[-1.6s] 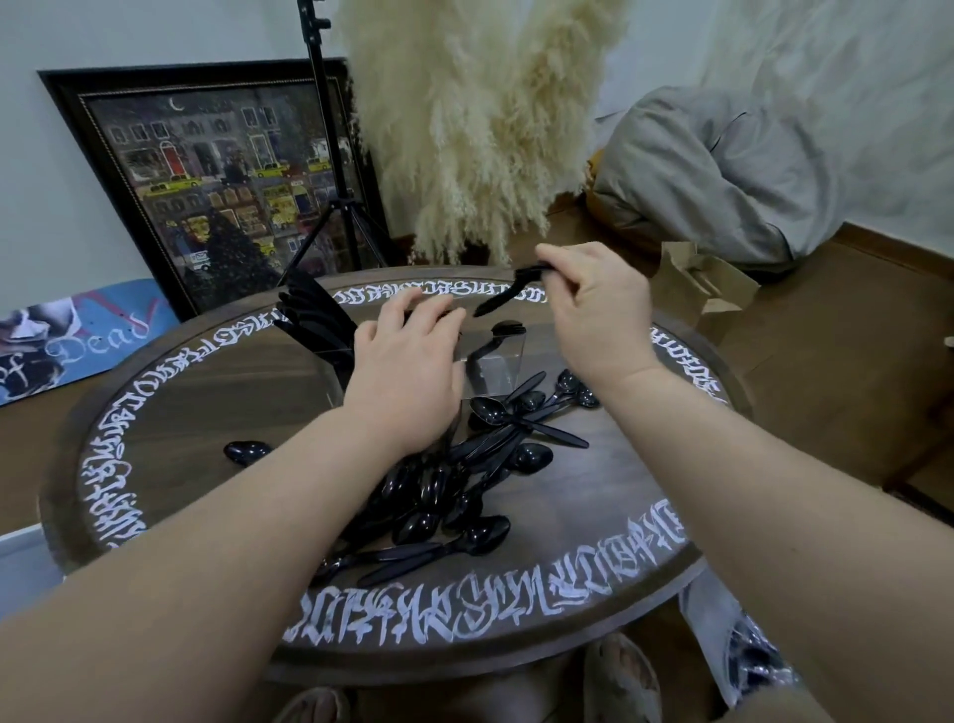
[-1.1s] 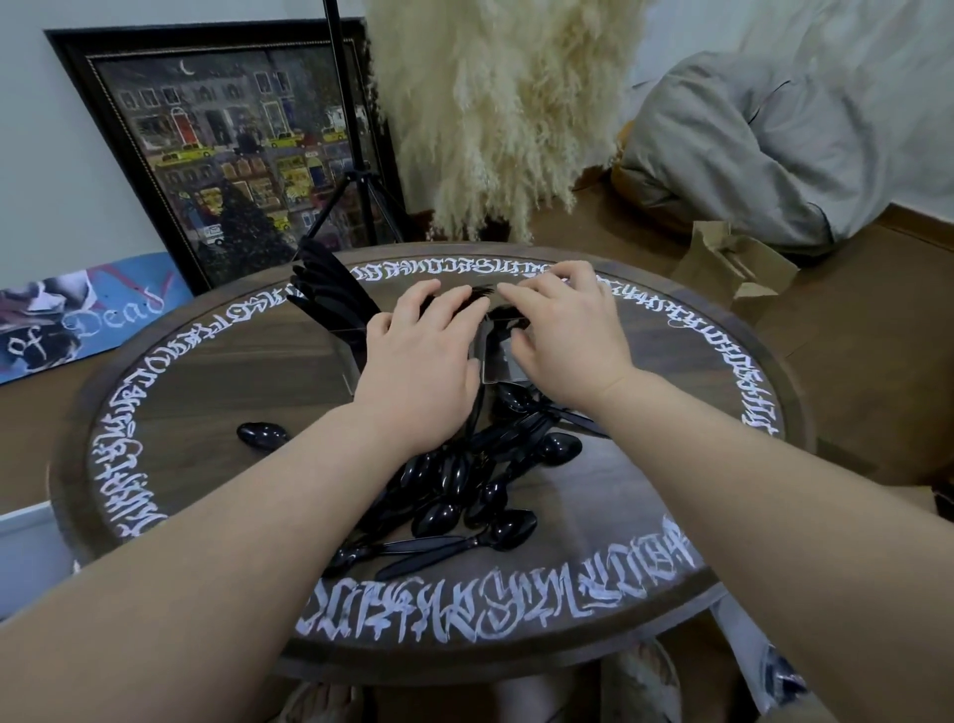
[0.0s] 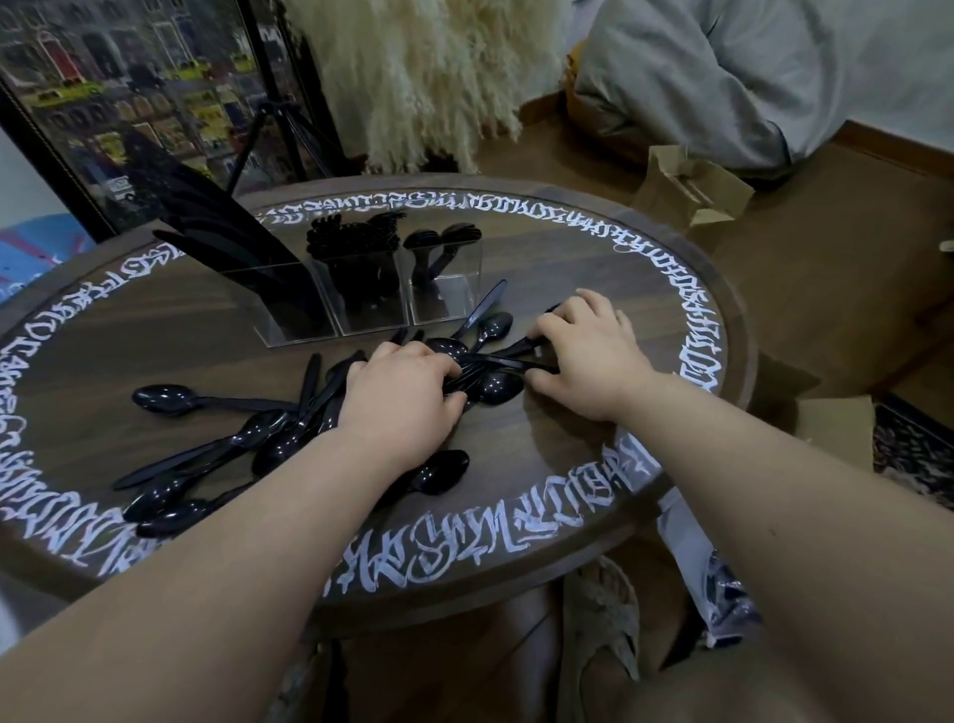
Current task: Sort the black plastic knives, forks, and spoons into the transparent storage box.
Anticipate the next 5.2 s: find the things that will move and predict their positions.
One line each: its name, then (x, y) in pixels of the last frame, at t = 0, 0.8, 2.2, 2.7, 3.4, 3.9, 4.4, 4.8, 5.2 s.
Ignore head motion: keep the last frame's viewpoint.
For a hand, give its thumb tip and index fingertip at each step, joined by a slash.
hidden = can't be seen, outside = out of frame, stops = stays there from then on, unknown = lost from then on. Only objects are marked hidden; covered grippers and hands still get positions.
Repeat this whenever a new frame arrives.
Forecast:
bunch of black plastic spoons: (499, 358) (511, 338) (385, 359) (406, 349) (374, 329) (377, 358) (399, 368) (399, 383) (416, 362)
left hand: (465, 384)/(459, 358) (476, 357)/(452, 343) (339, 343)/(361, 362) (386, 362)/(390, 389) (339, 323)/(360, 358) (354, 354)/(368, 384) (378, 364)/(379, 400) (381, 367)/(396, 398) (411, 361)/(417, 395)
right hand: (524, 368)/(530, 331) (536, 371)/(530, 369) (441, 387)/(433, 384) (432, 367)/(427, 356) (492, 338)/(468, 370) (473, 356)/(429, 368) (462, 326)/(453, 318) (442, 327)/(455, 330) (448, 307)/(441, 292)

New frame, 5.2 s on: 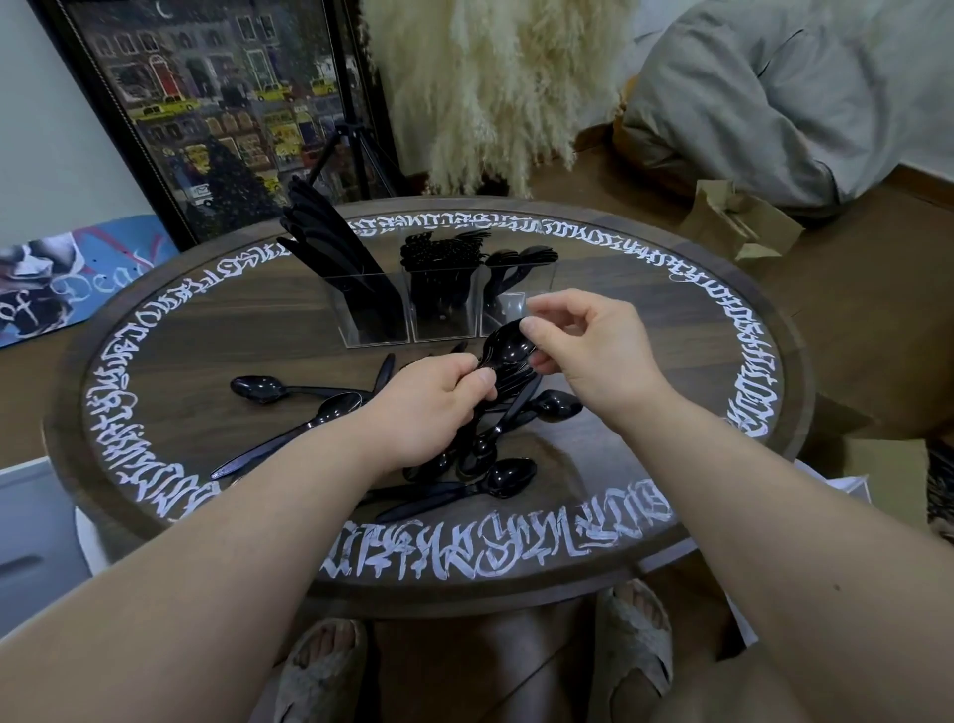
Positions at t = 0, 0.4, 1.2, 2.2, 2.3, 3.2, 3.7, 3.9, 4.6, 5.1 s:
bunch of black plastic spoons: (492, 370) (519, 345) (529, 211) (498, 271) (498, 271) (498, 271) (498, 271) (498, 271) (498, 271) hidden
bunch of black plastic spoons: hidden hidden hidden hidden hidden (518, 400) (511, 394) (511, 389) (541, 345) (479, 333)
left hand: (491, 368)/(493, 400) (517, 361)/(514, 361) (474, 310)/(463, 244) (482, 334)/(484, 306) (495, 363)/(491, 336) (482, 439)/(481, 380) (484, 416)/(467, 376) (484, 402)/(469, 374) (477, 384)/(449, 335) (437, 320)/(420, 320)
right hand: (528, 322)/(522, 308) (556, 315)/(536, 295) (579, 168)/(561, 156) (589, 323)/(562, 293) (584, 358)/(553, 325) (543, 403)/(539, 387) (539, 394)/(540, 386) (537, 392)/(546, 390) (582, 358)/(582, 369) (511, 346)/(522, 370)

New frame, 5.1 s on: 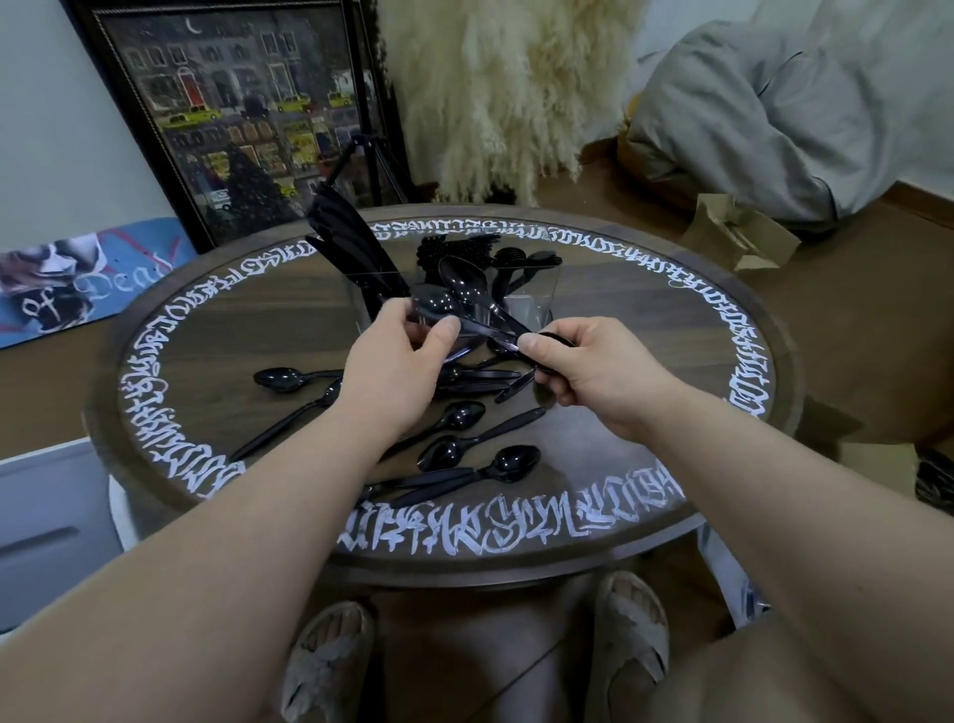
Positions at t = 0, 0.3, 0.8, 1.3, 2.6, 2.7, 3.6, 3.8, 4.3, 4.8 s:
bunch of black plastic spoons: (489, 326) (472, 331) (439, 353) (446, 342) (461, 346) (466, 355) (474, 360) (455, 348) (423, 333) (434, 339)
left hand: (451, 313)/(434, 314) (431, 311)/(383, 287) (406, 323)/(418, 328) (399, 352)/(420, 343) (427, 348)/(455, 331) (433, 357)/(460, 335) (450, 378)/(461, 360) (429, 364)/(445, 349) (395, 337)/(405, 342) (433, 325)/(415, 355)
right hand: (519, 338)/(529, 360) (497, 340)/(512, 366) (468, 376)/(464, 395) (504, 361)/(499, 363) (502, 367)/(529, 370) (496, 368)/(530, 372) (518, 341)/(512, 349) (531, 334)/(519, 347) (524, 374)/(502, 352) (483, 404)/(486, 408)

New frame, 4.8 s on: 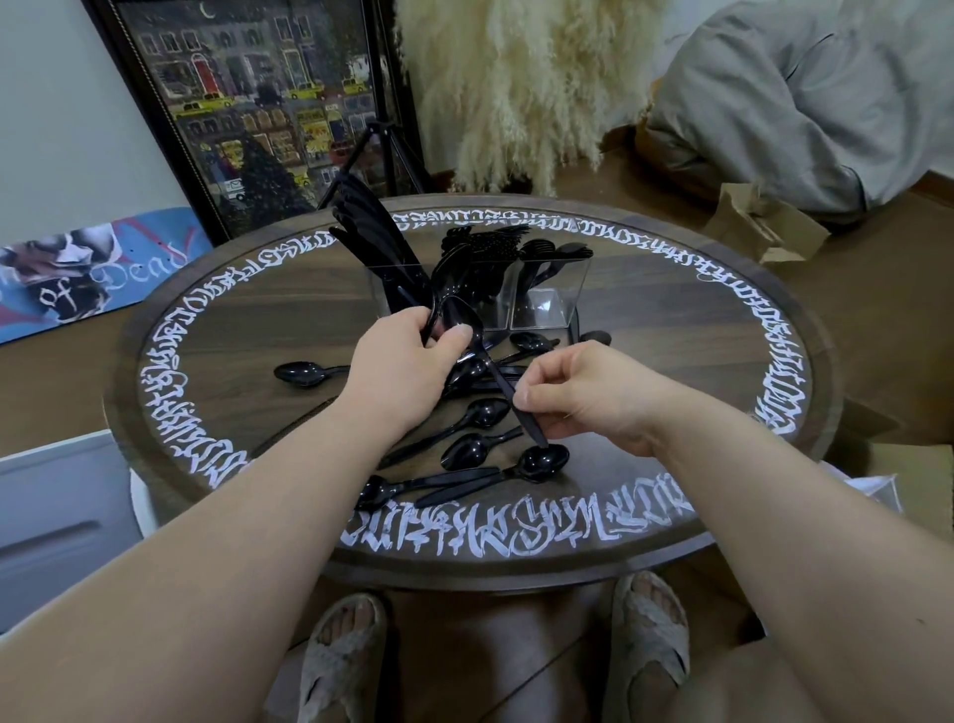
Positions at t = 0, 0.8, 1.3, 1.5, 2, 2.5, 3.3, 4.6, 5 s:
bunch of black plastic spoons: (462, 335) (500, 338) (506, 338) (501, 347) (502, 343) (543, 320) (572, 234) (543, 264) (543, 264)
black plastic spoon: hidden hidden hidden hidden hidden hidden (581, 344) (641, 372) (671, 382)
left hand: (461, 321)/(441, 352) (486, 333)/(498, 384) (494, 343)/(505, 392) (491, 343)/(492, 383) (484, 351)/(477, 364) (524, 345)/(533, 310) (546, 317)/(540, 261) (598, 394)/(590, 358) (590, 394)/(587, 366)
right hand: (513, 403)/(517, 407) (526, 318)/(543, 314) (524, 320)/(508, 280) (524, 320)/(511, 300) (542, 314)/(527, 297) (589, 306)/(563, 284) (600, 229)/(584, 198) (656, 379)/(634, 348) (666, 378)/(660, 372)

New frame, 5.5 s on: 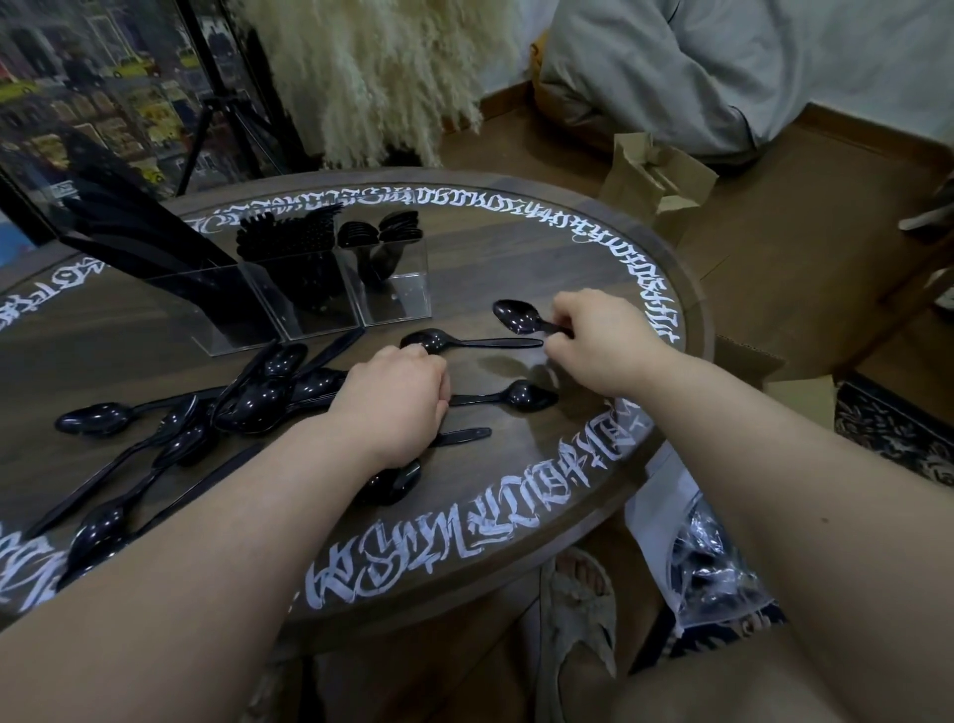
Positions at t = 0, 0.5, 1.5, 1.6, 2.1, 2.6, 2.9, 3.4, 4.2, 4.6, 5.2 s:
black plastic spoon: (546, 325) (476, 324) (450, 300) (432, 340) (371, 318) (402, 292) (401, 287) (406, 324) (322, 328) (325, 345) (345, 307)
black plastic spoon: (470, 343) (453, 344) (407, 344) (374, 376) (315, 340) (305, 350) (306, 354) (256, 329) (295, 332) (307, 350) (328, 309)
black plastic spoon: (489, 398) (453, 393) (317, 335) (313, 345) (286, 353) (277, 356) (297, 359) (257, 331) (297, 334) (310, 349) (336, 308)
left hand: (447, 395)/(445, 394) (408, 386)/(415, 388) (294, 353)/(315, 370) (294, 364)/(316, 379) (262, 373)/(287, 389) (252, 375)/(272, 404) (303, 377)/(309, 399) (237, 352)/(262, 376) (278, 349)/(283, 400) (293, 372)/(318, 408) (301, 330)/(312, 304)
right hand: (550, 331)/(555, 334) (467, 338)/(481, 340) (428, 365)/(430, 357) (387, 402)/(394, 391) (313, 352)/(330, 357) (346, 332)/(368, 325) (337, 317)/(360, 314) (386, 308)/(374, 263) (337, 322)/(342, 312) (350, 305)/(334, 278) (390, 282)/(359, 266)

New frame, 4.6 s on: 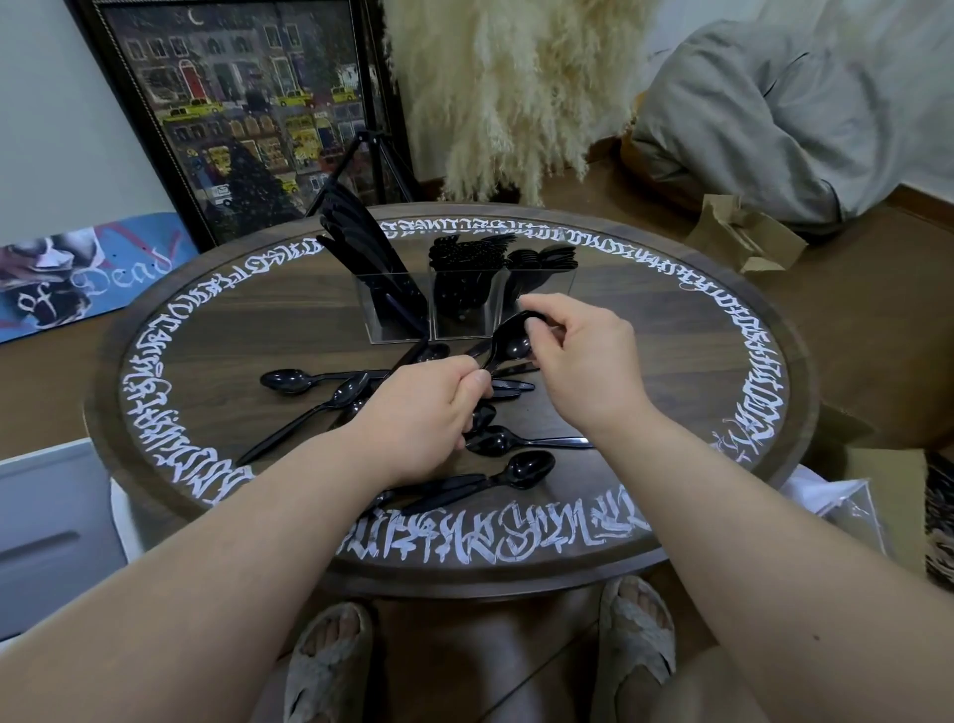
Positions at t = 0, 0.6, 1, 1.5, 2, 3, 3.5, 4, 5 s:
black plastic spoon: (501, 346) (525, 318) (619, 183) (530, 253) (521, 270) (521, 270) (521, 270) (521, 270) hidden
black plastic spoon: (498, 347) (525, 317) (620, 181) (530, 252) hidden hidden hidden hidden hidden
black plastic spoon: (495, 347) (525, 317) (620, 181) (530, 252) hidden hidden hidden hidden hidden
bunch of black plastic spoons: hidden hidden hidden hidden hidden (491, 384) (480, 391) (521, 373) (492, 348)
left hand: (482, 363)/(491, 396) (500, 330)/(496, 312) (504, 308)/(496, 252) (501, 319)/(493, 260) (499, 321)/(494, 260) (449, 369)/(456, 348) (425, 409)/(428, 370) (459, 402)/(456, 361) (462, 315)/(451, 350)
right hand: (530, 316)/(516, 294) (572, 302)/(551, 287) (692, 152)/(679, 128) (547, 233)/(536, 211) (573, 277)/(560, 227) (526, 390)/(525, 338) (499, 389)/(494, 368) (552, 393)/(553, 389) (490, 364)/(496, 372)

